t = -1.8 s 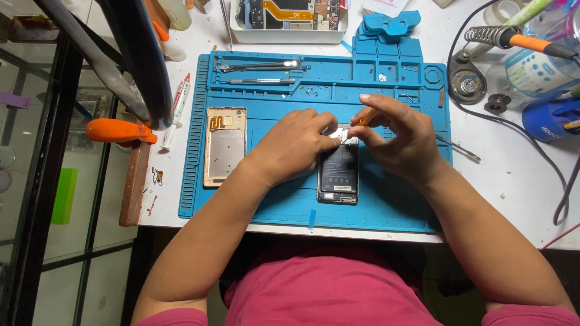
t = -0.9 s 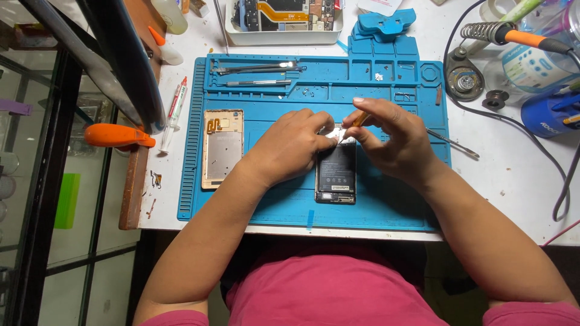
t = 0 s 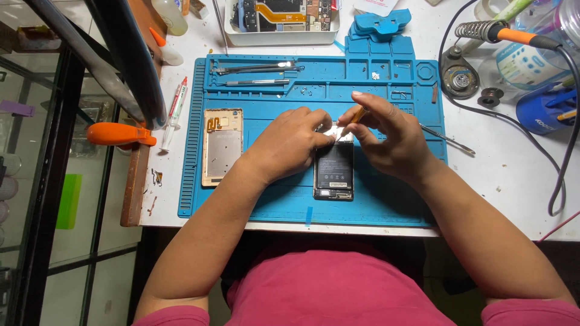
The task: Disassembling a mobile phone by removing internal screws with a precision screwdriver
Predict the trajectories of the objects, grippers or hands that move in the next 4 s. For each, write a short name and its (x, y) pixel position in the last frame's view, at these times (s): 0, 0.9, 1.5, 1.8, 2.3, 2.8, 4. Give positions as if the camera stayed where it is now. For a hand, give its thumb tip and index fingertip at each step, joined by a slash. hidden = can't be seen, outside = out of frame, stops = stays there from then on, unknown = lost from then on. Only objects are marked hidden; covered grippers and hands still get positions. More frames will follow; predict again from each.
gold precision screwdriver: (355, 118) (353, 121) (350, 120) (350, 122) (353, 118) (354, 119) (229, 121)
left hand: (320, 145)/(329, 148) (318, 147)/(326, 149) (317, 146)/(328, 149) (316, 144)/(323, 150) (317, 147)/(330, 147) (317, 148)/(330, 147) (338, 223)/(332, 208)
right hand: (349, 129)/(351, 92) (350, 134)/(351, 90) (350, 131)/(350, 90) (350, 135)/(347, 93) (351, 130)/(351, 88) (352, 130)/(352, 92) (231, 131)/(216, 100)

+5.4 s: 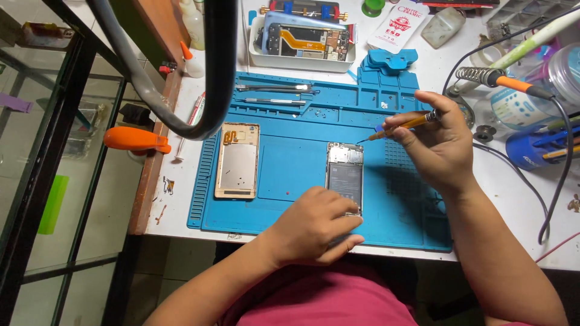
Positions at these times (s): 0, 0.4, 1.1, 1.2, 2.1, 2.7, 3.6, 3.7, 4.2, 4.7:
gold precision screwdriver: (405, 125) (417, 129) (412, 139) (412, 139) (409, 137) (408, 137) (409, 138) (409, 137) (409, 136) (402, 134)
left hand: (361, 237)/(358, 222) (336, 141)/(328, 137) (337, 152)/(335, 139) stops
right hand: (395, 132)/(413, 93) (410, 138)/(425, 100) (401, 147)/(413, 106) (401, 147)/(413, 106) (401, 143)/(413, 105) (400, 144)/(411, 105) (400, 144)/(411, 105) (400, 144)/(411, 105) (399, 143)/(418, 102) (393, 144)/(408, 109)

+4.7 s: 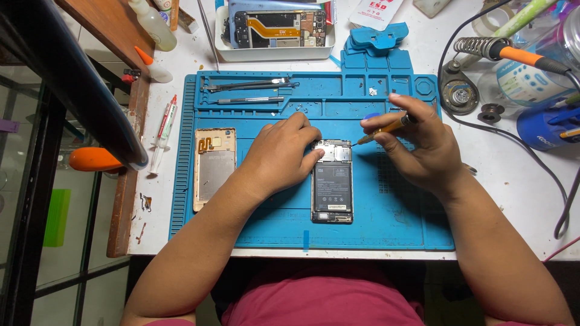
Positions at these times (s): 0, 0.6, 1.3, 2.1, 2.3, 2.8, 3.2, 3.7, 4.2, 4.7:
gold precision screwdriver: (388, 128) (380, 125) stops
right hand: (379, 140)/(392, 100) (375, 135)/(387, 95) (373, 135)/(389, 95) (375, 135)/(382, 96) (375, 132)/(387, 91) (373, 137)/(386, 92) (374, 138)/(383, 96) (368, 140)/(378, 99) (366, 141)/(378, 102) (370, 137)/(381, 93)

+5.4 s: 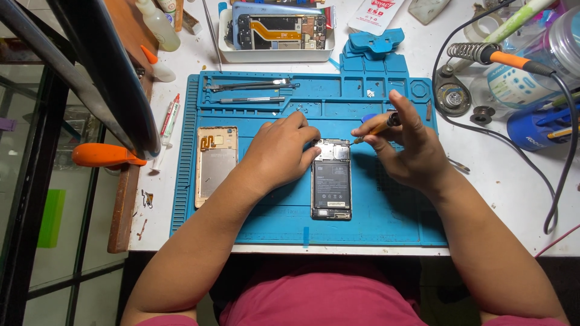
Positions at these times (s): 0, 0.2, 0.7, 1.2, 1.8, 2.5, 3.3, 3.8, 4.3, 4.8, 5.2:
gold precision screwdriver: (377, 129) (376, 125) (375, 127) (371, 127) (373, 127) (349, 120) (208, 160) (212, 148) (378, 86) (359, 113) (355, 118)
left hand: (316, 149)/(316, 138) (316, 149)/(316, 138) (316, 150)/(316, 139) (317, 150)/(316, 139) (316, 150)/(317, 139) (345, 168)/(337, 144) (343, 189)/(352, 156) (346, 172)/(335, 134) (287, 145)/(307, 128) (297, 131)/(302, 134) (296, 130)/(303, 134)
right hand: (365, 138)/(383, 93) (365, 133)/(376, 97) (359, 135)/(372, 95) (362, 135)/(368, 101) (359, 135)/(370, 97) (343, 133)/(362, 92) (210, 179)/(198, 166) (213, 167)/(200, 151) (374, 85)/(399, 51) (358, 108)/(375, 87) (350, 116)/(367, 95)

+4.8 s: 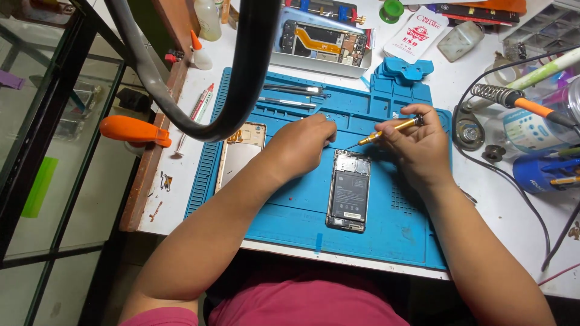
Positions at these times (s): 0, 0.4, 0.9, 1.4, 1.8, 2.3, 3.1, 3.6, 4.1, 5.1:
gold precision screwdriver: (386, 132) (381, 136) (375, 145) (381, 143) (394, 141) (404, 136) (397, 141) (406, 133) (385, 142) (381, 144)
left hand: (325, 139)/(330, 143) (325, 138)/(331, 143) (324, 139)/(330, 143) (325, 138)/(330, 143) (325, 140)/(331, 143) (323, 145)/(328, 147) (324, 145)/(329, 147) (314, 154)/(332, 151) (316, 160)/(328, 164) (314, 160)/(329, 164)
right hand: (387, 128)/(405, 111) (378, 134)/(397, 117) (371, 142)/(386, 123) (377, 139)/(393, 120) (389, 139)/(401, 115) (402, 135)/(412, 110) (396, 139)/(404, 114) (402, 137)/(416, 108) (383, 151)/(396, 118) (378, 149)/(391, 120)

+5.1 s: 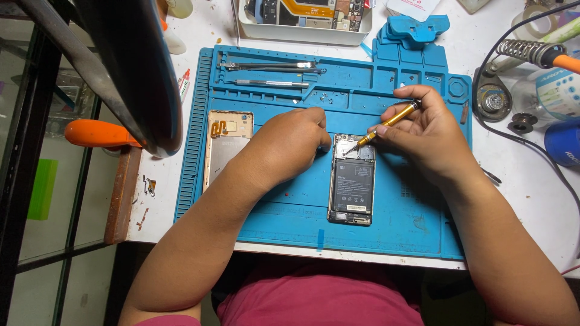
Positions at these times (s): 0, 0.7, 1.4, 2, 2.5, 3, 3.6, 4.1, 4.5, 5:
left hand: (311, 149)/(328, 151) (312, 149)/(328, 149) (314, 149)/(325, 150) (309, 148)/(327, 150) (317, 150)/(334, 149) (320, 154)/(330, 160) (320, 155)/(330, 160) (323, 148)/(327, 148) (321, 156)/(338, 154) (330, 155)/(338, 157)

